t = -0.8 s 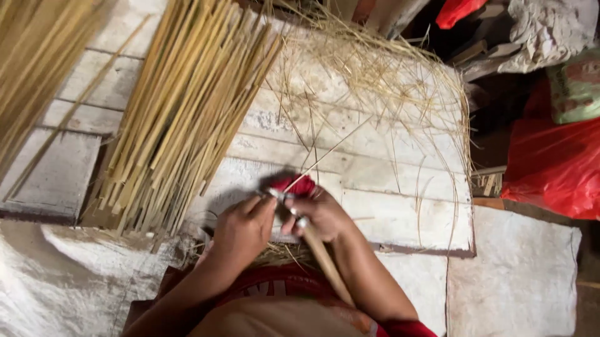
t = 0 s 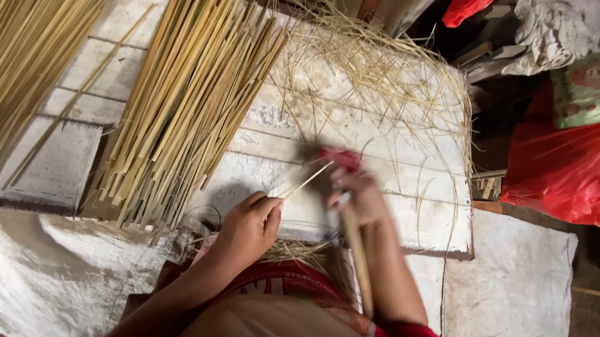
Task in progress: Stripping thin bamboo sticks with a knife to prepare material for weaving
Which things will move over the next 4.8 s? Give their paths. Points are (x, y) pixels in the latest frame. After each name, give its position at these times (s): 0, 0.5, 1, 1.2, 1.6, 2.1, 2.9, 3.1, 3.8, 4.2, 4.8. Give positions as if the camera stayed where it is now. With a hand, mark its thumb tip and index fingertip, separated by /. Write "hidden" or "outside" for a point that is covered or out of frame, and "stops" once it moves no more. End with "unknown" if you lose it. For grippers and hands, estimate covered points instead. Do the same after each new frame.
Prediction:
knife with long wooden handle: (354, 236) (350, 245) (371, 237) (379, 240) (370, 230) (372, 238) (375, 231) (361, 246) (327, 248) (397, 216) (368, 237)
thin bamboo stick: (281, 199) (285, 209) (272, 94) (280, 108) (305, 156) (308, 175) (289, 189) (288, 188) (283, 195) (276, 195) (282, 202)
left hand: (278, 205)/(281, 203) (287, 210)/(291, 213) (272, 94)/(291, 93) (279, 110)/(283, 110) (285, 155)/(290, 151) (302, 187)/(305, 180) (276, 199)/(281, 197) (277, 194)/(282, 193) (271, 202)/(276, 204) (263, 213)/(270, 209) (268, 218)/(281, 208)
right hand: (330, 168)/(328, 170) (327, 188)/(325, 184) (368, 184)/(363, 167) (384, 181)/(375, 167) (372, 167)/(358, 157) (363, 176)/(360, 171) (354, 157)/(349, 152) (341, 170)/(336, 152) (300, 202)/(294, 189) (384, 145)/(382, 139) (348, 171)/(342, 159)

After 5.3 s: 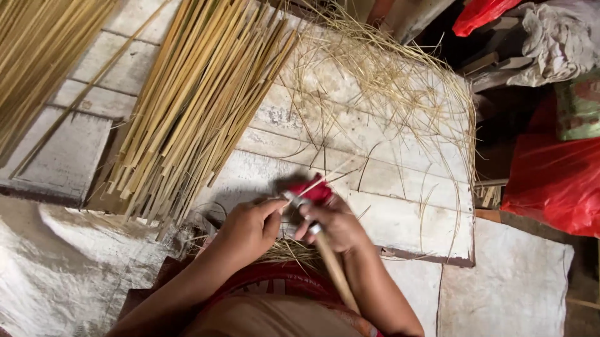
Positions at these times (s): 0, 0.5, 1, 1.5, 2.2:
knife with long wooden handle: (325, 252) (331, 246) (354, 243) (377, 228) (234, 137)
thin bamboo stick: (284, 205) (276, 209) (254, 226) (241, 219) (74, 92)
left hand: (277, 213)/(288, 205) (286, 206)/(293, 203) (287, 209)/(286, 211) (274, 200)/(273, 205) (81, 79)/(87, 89)
right hand: (306, 200)/(304, 192) (311, 198)/(308, 191) (336, 186)/(336, 186) (365, 161)/(358, 151) (158, 45)/(151, 34)

